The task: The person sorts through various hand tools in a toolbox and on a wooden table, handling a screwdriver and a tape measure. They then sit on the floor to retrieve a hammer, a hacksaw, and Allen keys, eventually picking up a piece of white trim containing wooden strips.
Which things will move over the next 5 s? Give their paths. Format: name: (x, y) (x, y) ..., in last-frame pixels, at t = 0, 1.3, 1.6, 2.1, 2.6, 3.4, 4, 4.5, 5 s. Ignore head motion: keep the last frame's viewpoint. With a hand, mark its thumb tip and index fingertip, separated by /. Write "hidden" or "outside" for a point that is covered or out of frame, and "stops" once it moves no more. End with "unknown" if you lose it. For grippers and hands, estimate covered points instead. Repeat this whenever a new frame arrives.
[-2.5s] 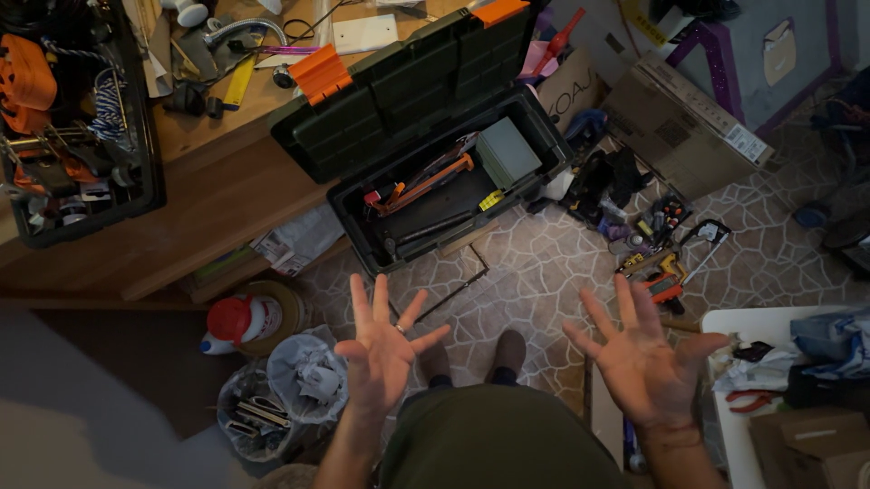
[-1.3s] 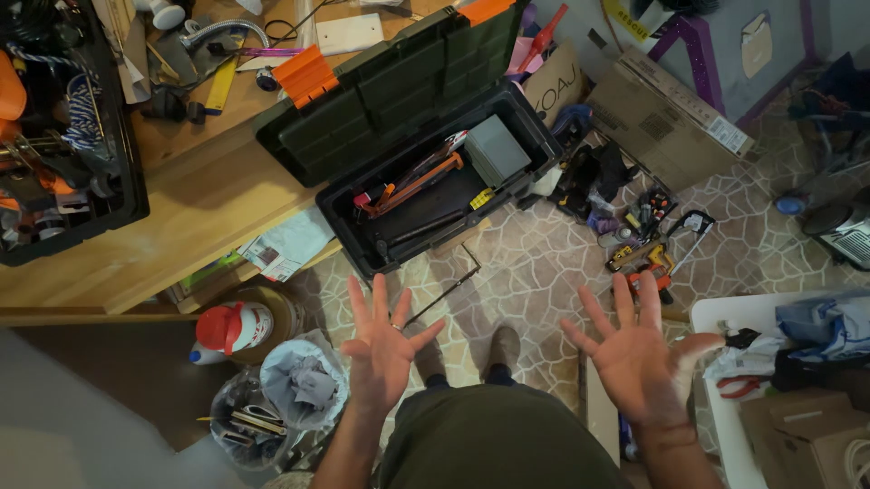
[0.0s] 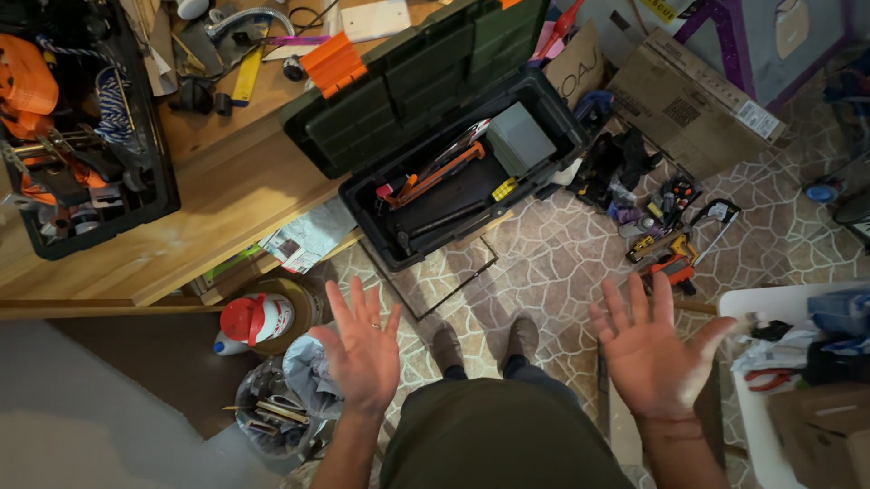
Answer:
small can with round silver top: hidden (644, 223) (644, 223) (644, 223) (644, 223) (644, 223) (660, 214) (661, 212) (671, 206)
left hand: (307, 331)/(328, 282) (636, 237)/(641, 239) (732, 223)/(727, 217) (769, 151)/(778, 171) (811, 78)/(796, 92) (748, 142)/(757, 161) (666, 187)/(666, 191) (676, 183)/(676, 186) (676, 186)/(676, 189)
right hand: (730, 325)/(656, 269) (804, 305)/(798, 311) outside outside (834, 267)/(825, 267) (708, 230)/(707, 230) (649, 215)/(671, 214) (635, 214)/(652, 210) (648, 249)/(654, 255)

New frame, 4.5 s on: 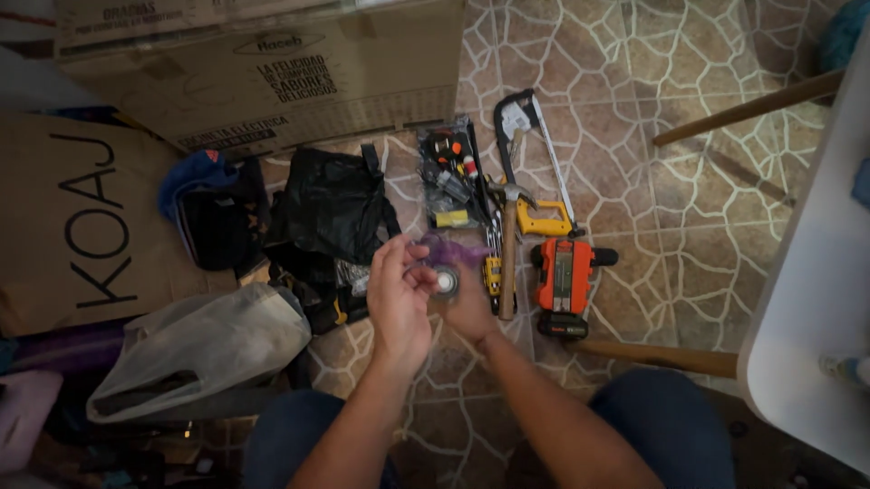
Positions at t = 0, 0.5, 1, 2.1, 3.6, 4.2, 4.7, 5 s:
wooden-handled claw hammer: (508, 244) (512, 247) (489, 189) (432, 319) (472, 308) (453, 310) (418, 298) (412, 300)
wrench set in yellow holder: (493, 268) (493, 268) hidden (498, 272) (487, 243) (466, 248) (431, 239) (429, 241)
left hand: (395, 246)/(404, 239) (401, 252)/(410, 246) (427, 230)/(420, 222) (434, 239)/(442, 286) (469, 244)/(454, 213) (485, 259)/(464, 231) (450, 249)/(429, 223) (445, 257)/(423, 228)
right hand: (420, 302)/(434, 260) (500, 287)/(515, 278) (486, 252)/(486, 239) (479, 293)/(516, 277) (464, 283)/(514, 225) (516, 253)/(521, 227) (657, 195)/(661, 191) (651, 197)/(658, 190)

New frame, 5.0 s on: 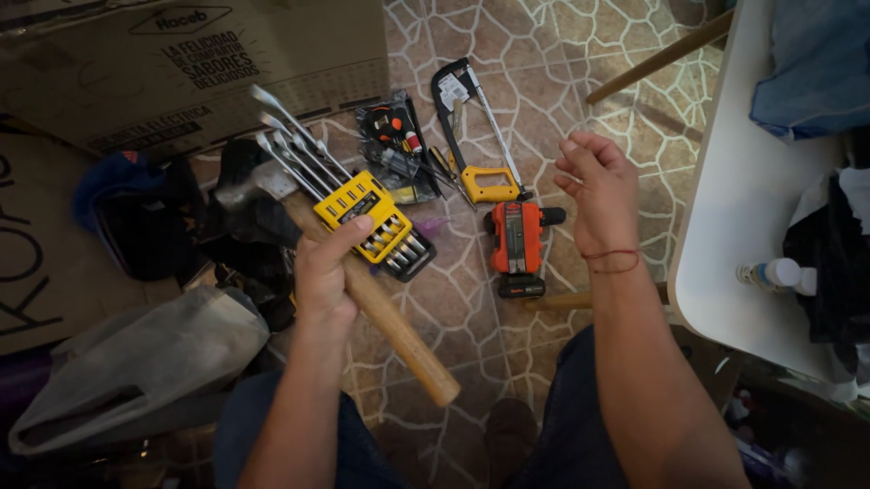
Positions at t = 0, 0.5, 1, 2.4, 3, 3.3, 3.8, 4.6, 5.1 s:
wooden-handled claw hammer: (356, 278) (310, 297) (306, 303) (309, 288) (325, 314) (325, 336) (244, 341) (225, 353) (266, 334)
wrench set in yellow holder: (360, 215) (300, 222) (297, 229) (301, 219) (324, 242) (323, 259) (302, 321) (301, 343) (320, 308)
orange drill bit case: (515, 238) (514, 234) (512, 233) (490, 169) (451, 280) (444, 291) stops
left hand: (374, 225)/(350, 201) (311, 220)/(287, 207) (309, 231)/(290, 217) (309, 216)/(294, 205) (334, 249)/(307, 226) (328, 269)/(320, 250) (309, 321)/(308, 307) (308, 345)/(251, 324) (329, 307)/(330, 291)
right hand: (566, 146)/(572, 139) (494, 230)/(544, 211) (490, 237)/(542, 220) (475, 203)/(510, 150) (433, 305)/(464, 266) (445, 255)/(462, 240) (420, 194)/(420, 198) (417, 184)/(411, 164) (439, 181)/(445, 178)

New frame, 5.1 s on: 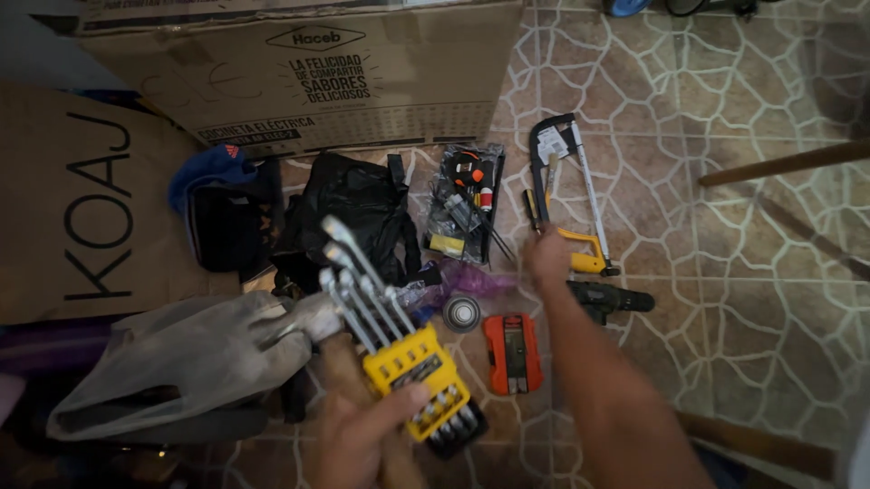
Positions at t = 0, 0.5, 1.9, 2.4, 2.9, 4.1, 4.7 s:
wooden-handled claw hammer: (351, 394) (454, 408) (290, 418) (295, 418) (300, 417) (444, 419) hidden
wrench set in yellow holder: (413, 378) (465, 324) (378, 418) (381, 416) (384, 414) (463, 321) hidden
hacksaw with yellow handle: (568, 194) (568, 194) (568, 194) (564, 199) (555, 198) (614, 198) hidden
black and yellow screwdriver: (530, 206) (530, 206) (530, 206) (530, 203) (536, 192) (641, 192) hidden
left hand: (427, 383)/(425, 356) (481, 332)/(471, 317) (368, 428)/(343, 394) unknown
right hand: (532, 236)/(537, 233) (491, 299)/(482, 279) (533, 225)/(544, 206) (523, 217)/(548, 217) (535, 209)/(551, 203) (605, 228)/(622, 241) unknown

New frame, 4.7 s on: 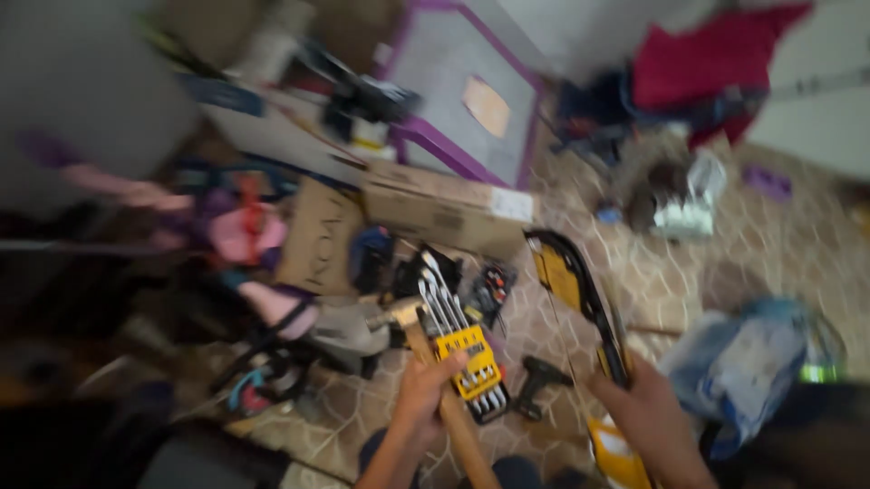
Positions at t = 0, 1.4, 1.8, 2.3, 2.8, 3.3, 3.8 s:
wooden-handled claw hammer: (446, 401) outside outside outside outside outside outside
wrench set in yellow holder: (466, 360) outside outside outside outside outside outside
hacksaw with yellow handle: (587, 346) (181, 340) outside outside outside outside outside
black and yellow screwdriver: (612, 364) (252, 338) outside outside outside outside outside
left hand: (466, 359)/(467, 341) outside outside outside outside outside outside
right hand: (587, 373)/(601, 380) (196, 385)/(270, 353) outside outside outside outside outside

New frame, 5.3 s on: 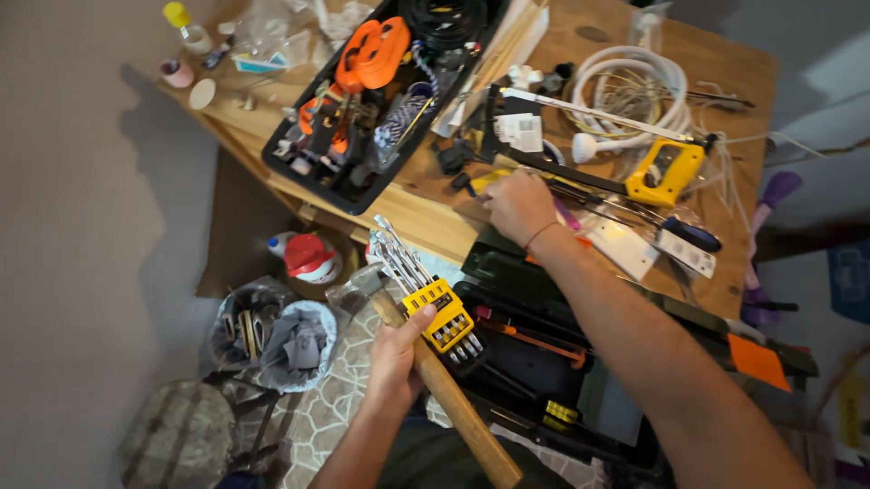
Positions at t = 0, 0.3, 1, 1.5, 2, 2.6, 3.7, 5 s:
wooden-handled claw hammer: (438, 380) (438, 377) (513, 350) (475, 302) (472, 298) (518, 364) (513, 367) (525, 376)
wrench set in yellow holder: (436, 312) (437, 309) (573, 297) (684, 365) (710, 400) (720, 443) (651, 472) (551, 456)
left hand: (434, 308)/(427, 314) (431, 304)/(428, 312) (516, 277)/(529, 271) (485, 233)/(487, 262) (459, 253)/(459, 254) (486, 329)/(482, 330) (494, 346)/(494, 338) (551, 454)/(529, 428)
right hand: (491, 205)/(488, 207) (468, 217)/(470, 215) (560, 304)/(573, 265) (664, 364)/(690, 328) (693, 398)/(720, 360) (699, 440)/(719, 405) (628, 481)/(655, 437) (548, 485)/(554, 429)

